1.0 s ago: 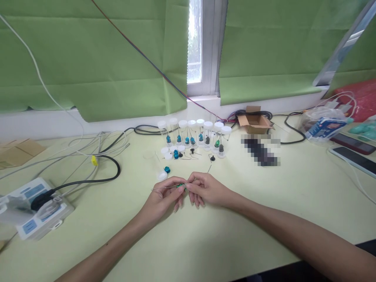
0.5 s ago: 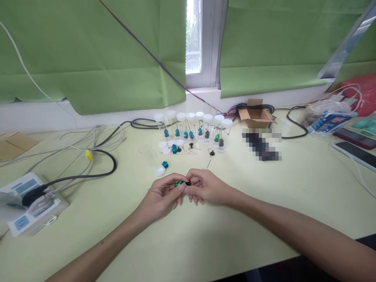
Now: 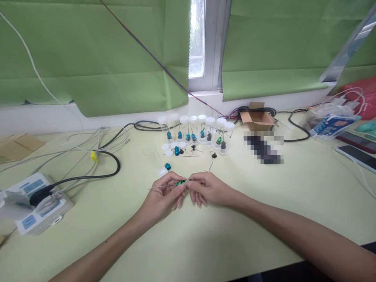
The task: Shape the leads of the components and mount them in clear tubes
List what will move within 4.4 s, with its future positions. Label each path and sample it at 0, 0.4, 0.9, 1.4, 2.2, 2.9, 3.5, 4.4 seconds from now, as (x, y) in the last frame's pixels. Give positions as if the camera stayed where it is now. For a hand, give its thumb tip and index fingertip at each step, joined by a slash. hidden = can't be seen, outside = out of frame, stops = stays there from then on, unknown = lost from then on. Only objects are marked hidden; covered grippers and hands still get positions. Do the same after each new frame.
left hand: (186, 185)/(185, 185) (182, 180)/(183, 183) stops
right hand: (186, 183)/(189, 194) (185, 187)/(188, 183) (185, 181)/(188, 189) (185, 183)/(188, 189) (185, 183)/(189, 192) (184, 183)/(188, 191) (185, 184)/(187, 190) (184, 188)/(185, 184)

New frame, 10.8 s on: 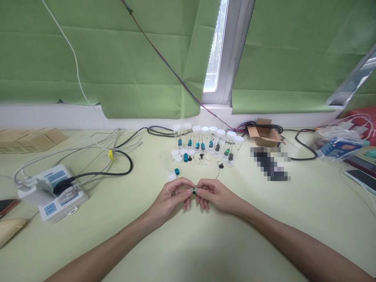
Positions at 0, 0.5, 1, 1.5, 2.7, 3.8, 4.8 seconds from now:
right hand: (195, 190)/(196, 197) (194, 192)/(196, 195) (196, 188)/(197, 200) (195, 192)/(196, 194) (195, 188)/(199, 201) (194, 193)/(195, 195) (193, 197)/(194, 198)

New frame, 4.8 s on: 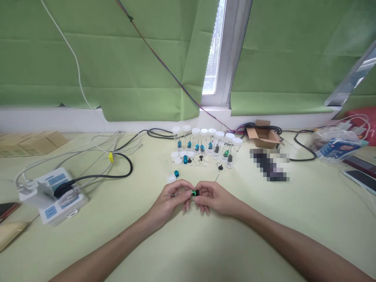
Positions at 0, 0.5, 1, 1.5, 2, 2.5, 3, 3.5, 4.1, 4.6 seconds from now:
right hand: (192, 199)/(193, 200) (194, 193)/(196, 206) (192, 198)/(194, 200) (194, 191)/(198, 206) (194, 191)/(198, 205) (194, 193)/(198, 207) (195, 190)/(198, 207) (195, 189)/(198, 208) (194, 192)/(198, 206) (195, 189)/(198, 207)

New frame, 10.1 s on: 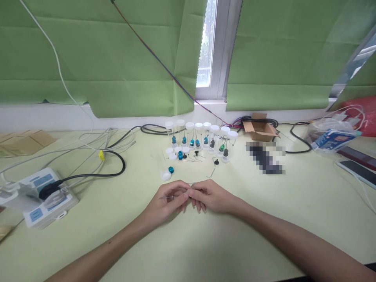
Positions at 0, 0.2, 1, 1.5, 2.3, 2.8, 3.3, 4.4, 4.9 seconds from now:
green and black component with wire leads: (189, 196) (189, 195) (188, 191) (189, 188) (189, 188) (187, 190) (190, 189) (190, 190) (188, 193)
left hand: (192, 193)/(193, 195) (191, 193)/(193, 195) (187, 189)/(189, 189) (186, 188)/(188, 187) (185, 188)/(188, 187) stops
right hand: (187, 192)/(195, 206) (187, 191)/(197, 205) (188, 189)/(192, 202) (188, 193)/(190, 194) (187, 194)/(188, 195) (188, 190)/(191, 200) (187, 193)/(190, 201) (186, 194)/(188, 198) (187, 190)/(191, 202)

